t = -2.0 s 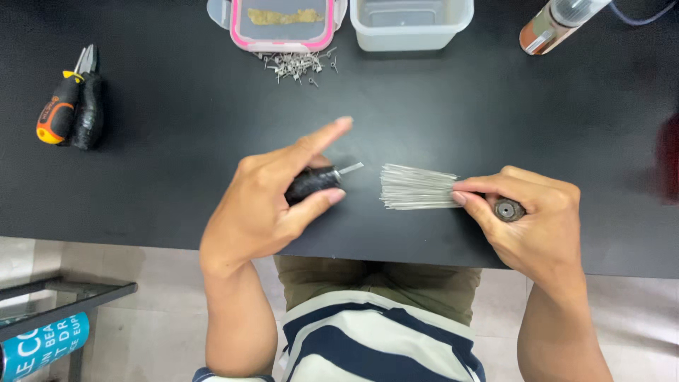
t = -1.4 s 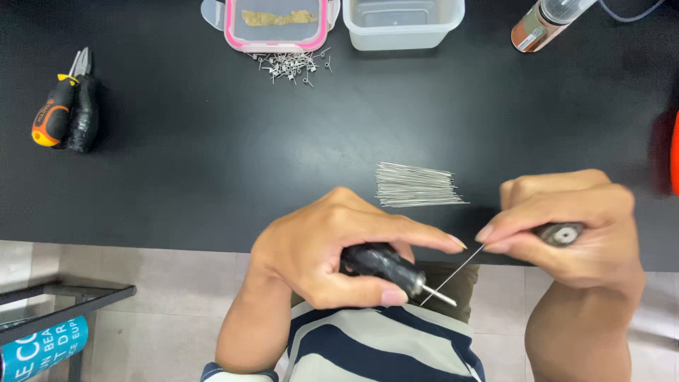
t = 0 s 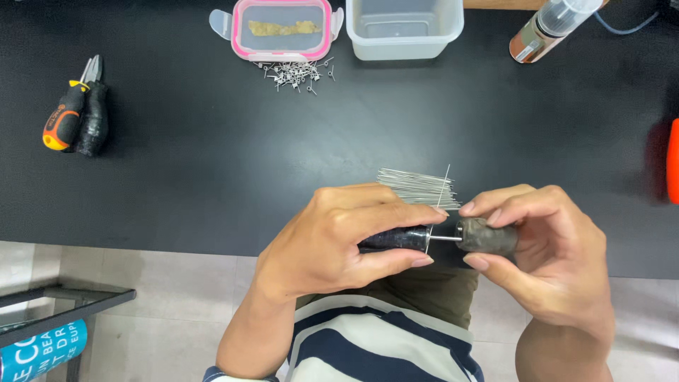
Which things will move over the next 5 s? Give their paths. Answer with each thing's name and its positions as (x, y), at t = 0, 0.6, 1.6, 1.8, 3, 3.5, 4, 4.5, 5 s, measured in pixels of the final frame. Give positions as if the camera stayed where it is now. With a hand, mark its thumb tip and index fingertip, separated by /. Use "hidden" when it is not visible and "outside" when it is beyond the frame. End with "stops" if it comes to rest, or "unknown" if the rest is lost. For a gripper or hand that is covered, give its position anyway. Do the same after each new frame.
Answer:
black-handled mandrel tool with metal pin: (398, 239) (405, 240) (408, 244) (411, 247) (427, 254) (423, 248) (424, 244) (393, 243) (359, 212)
gray-brown cylindrical winding tool: (486, 236) (479, 241) (474, 244) (470, 247) (473, 245) (466, 235) (462, 238) (520, 206) (500, 211)
thin silver wire: (438, 207) (440, 208) (438, 207) (436, 230) (445, 269) (432, 247) (434, 242) (422, 242) (387, 208)
left hand: (426, 259)/(436, 215) (434, 271)/(438, 217) (436, 260)/(438, 220) (435, 267)/(435, 223) (432, 267)/(456, 198) (420, 262)/(442, 222) (408, 249)/(449, 196) (418, 257)/(428, 206) (379, 220)/(384, 199)
right hand: (468, 258)/(500, 227) (470, 259)/(487, 241) (463, 260)/(494, 236) (459, 265)/(489, 238) (467, 264)/(470, 231) (498, 216)/(499, 254) (479, 218)/(501, 249) (473, 199)/(480, 180) (456, 198)/(460, 190)

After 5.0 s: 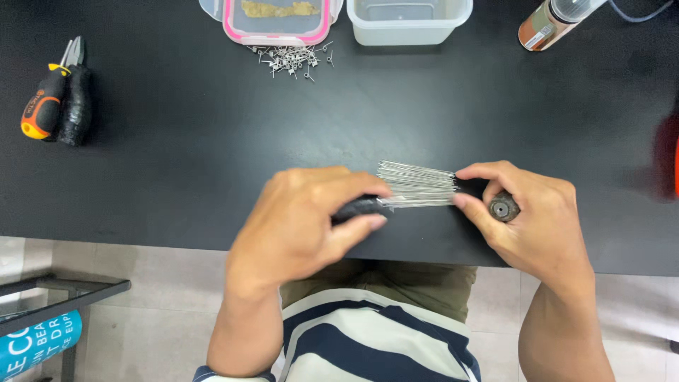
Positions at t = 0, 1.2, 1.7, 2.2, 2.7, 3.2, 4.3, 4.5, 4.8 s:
black-handled mandrel tool with metal pin: (359, 208) (388, 272) (389, 269) (394, 243) (402, 242) (419, 254) (424, 247) stops
gray-brown cylindrical winding tool: (504, 207) (543, 236) (539, 233) (486, 235) (467, 246) (472, 254) (468, 236) stops
thin silver wire: hidden (448, 269) (441, 269) (439, 213) (439, 210) (441, 254) (444, 268) (431, 242) (431, 244)
left hand: (379, 217)/(384, 195) (409, 302)/(453, 258) (414, 299)/(448, 264) (423, 272)/(438, 223) (428, 262)/(438, 218) (435, 270)/(437, 238) (427, 261)/(456, 184) (422, 254)/(438, 217) (418, 258)/(442, 221)
right hand: (459, 194)/(463, 184) (476, 240)/(475, 237) (471, 237)/(470, 234) (488, 250)/(505, 228) (458, 260)/(473, 247) (480, 266)/(483, 243) (465, 260)/(465, 222) (512, 234)/(451, 205) (502, 214)/(496, 255)

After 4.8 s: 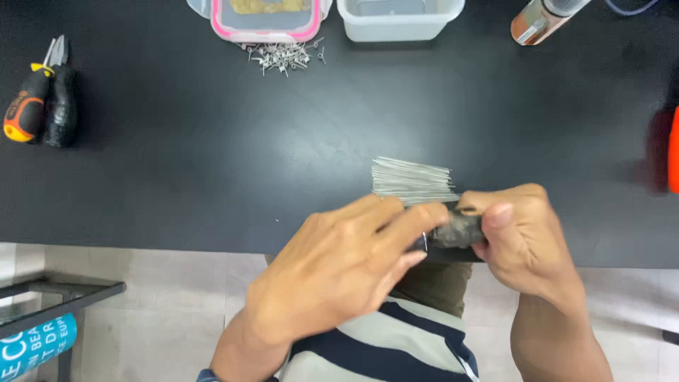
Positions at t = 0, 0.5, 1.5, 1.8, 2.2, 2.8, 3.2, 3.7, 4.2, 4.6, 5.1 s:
black-handled mandrel tool with metal pin: (418, 243) (417, 241) (352, 210) (269, 152) (331, 195) (335, 196) (353, 242) (377, 269) (379, 270) (384, 235) (394, 237)
gray-brown cylindrical winding tool: (460, 229) (458, 233) (498, 200) (493, 203) (509, 202) (503, 201) (569, 220) (530, 228) (528, 226) (480, 224) (460, 238)
thin silver wire: (425, 241) (432, 236) (382, 207) hidden hidden hidden hidden hidden hidden hidden hidden
thin silver wire: hidden hidden hidden hidden hidden hidden (462, 246) (434, 266) (436, 262) (431, 204) (431, 203)
left hand: (412, 255)/(437, 217) (421, 256)/(445, 187) (372, 219)/(375, 198) (284, 161)/(264, 68) (358, 210)/(371, 153) (364, 210)/(377, 169) (379, 264)/(411, 227) (402, 302)/(440, 258) (405, 303)/(434, 272) (420, 267)/(429, 213) (422, 256)/(430, 213)
right hand: (497, 210)/(491, 250) (481, 229)/(505, 243) (455, 185)/(461, 182) (438, 204)/(449, 176) (457, 181)/(458, 187) (452, 180)/(450, 184) (497, 219)/(504, 216) (466, 233)/(465, 232) (462, 230)/(464, 232) (500, 232)/(507, 212) (454, 254)/(467, 248)

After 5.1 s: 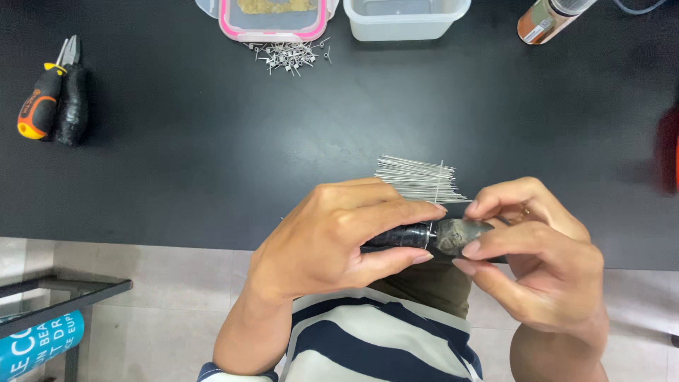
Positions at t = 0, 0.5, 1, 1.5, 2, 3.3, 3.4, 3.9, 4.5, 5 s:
black-handled mandrel tool with metal pin: (399, 236) (404, 241) (423, 253) (426, 244) (419, 241) (383, 226) (378, 227) (293, 157) (332, 190) (392, 266)
gray-brown cylindrical winding tool: (465, 238) (464, 243) (467, 245) (469, 233) (466, 230) (515, 196) (511, 198) (503, 205) (508, 203) (566, 239)
thin silver wire: (436, 202) (429, 233) (439, 251) (434, 242) (437, 252) (413, 225) (408, 224) (324, 137) hidden hidden
left hand: (426, 254)/(435, 212) (429, 263)/(429, 218) (423, 271)/(463, 183) (422, 252)/(451, 218) (425, 253)/(430, 219) (406, 236)/(410, 208) (403, 236)/(403, 218) (306, 167)/(314, 130) (363, 205)/(369, 143) (413, 295)/(462, 249)
right hand: (459, 254)/(471, 248) (451, 259)/(483, 239) (473, 266)/(460, 227) (516, 209)/(465, 239) (462, 264)/(462, 218) (468, 177)/(480, 175) (467, 180)/(475, 179) (449, 197)/(460, 180) (457, 184)/(456, 187) (491, 245)/(491, 241)

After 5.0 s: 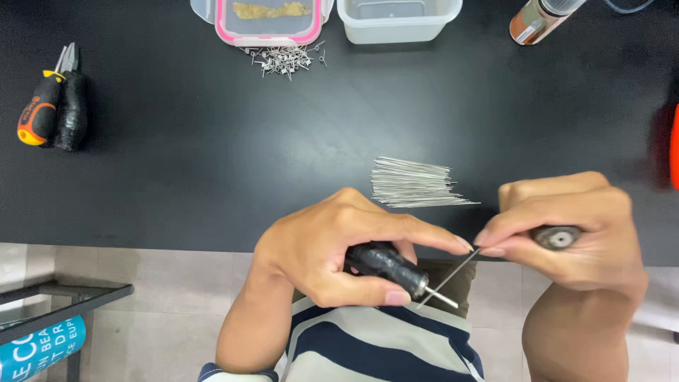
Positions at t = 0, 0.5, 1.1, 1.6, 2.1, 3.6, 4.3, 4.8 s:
black-handled mandrel tool with metal pin: (386, 265) (387, 270) (388, 268) (395, 247) (400, 247) (419, 242) (420, 244) (390, 239)
gray-brown cylindrical winding tool: (556, 236) (534, 232) (525, 225) (487, 252) (465, 249) (461, 229) (460, 237) (523, 196)
thin silver wire: (449, 277) (439, 272) (442, 251) (439, 212) (429, 213) (427, 241) (432, 239) (420, 233)
left hand: (407, 293)/(454, 247) (413, 300)/(446, 267) (415, 292)/(440, 262) (428, 269)/(436, 224) (429, 266)/(433, 223) (415, 251)/(442, 211) (415, 261)/(458, 182) (414, 256)/(429, 182)
right hand: (484, 243)/(484, 239) (471, 240)/(468, 236) (481, 264)/(487, 199) (470, 274)/(498, 245) (459, 265)/(492, 245) (505, 217)/(446, 215) (482, 215)/(501, 248) (490, 203)/(535, 162)

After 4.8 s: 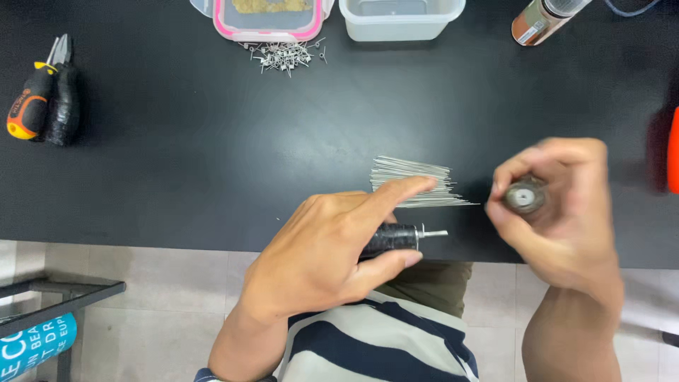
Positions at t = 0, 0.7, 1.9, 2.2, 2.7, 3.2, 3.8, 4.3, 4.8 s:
black-handled mandrel tool with metal pin: (390, 239) (341, 200) (381, 268) (394, 278) (394, 277) (399, 239) (403, 244) (439, 270) (428, 253)
gray-brown cylindrical winding tool: (524, 196) (504, 205) (572, 236) (548, 240) (537, 233) (489, 241) (468, 243) (484, 258) (471, 245)
thin silver wire: hidden hidden (460, 275) (449, 279) (446, 269) (442, 202) (434, 220) (457, 286) (448, 282)
left hand: (414, 256)/(431, 182) (361, 213)/(365, 185) (406, 297)/(445, 256) (416, 311)/(457, 267) (419, 307)/(448, 277) (433, 265)/(439, 214) (433, 260)/(434, 219) (438, 274)/(462, 234) (428, 263)/(454, 213)
right hand: (490, 204)/(537, 163) (461, 184)/(466, 189) (493, 243)/(497, 237) (480, 246)/(477, 242) (468, 251)/(473, 235) (474, 267)/(506, 226) (461, 259)/(491, 239) (535, 253)/(471, 252) (465, 271)/(468, 235)

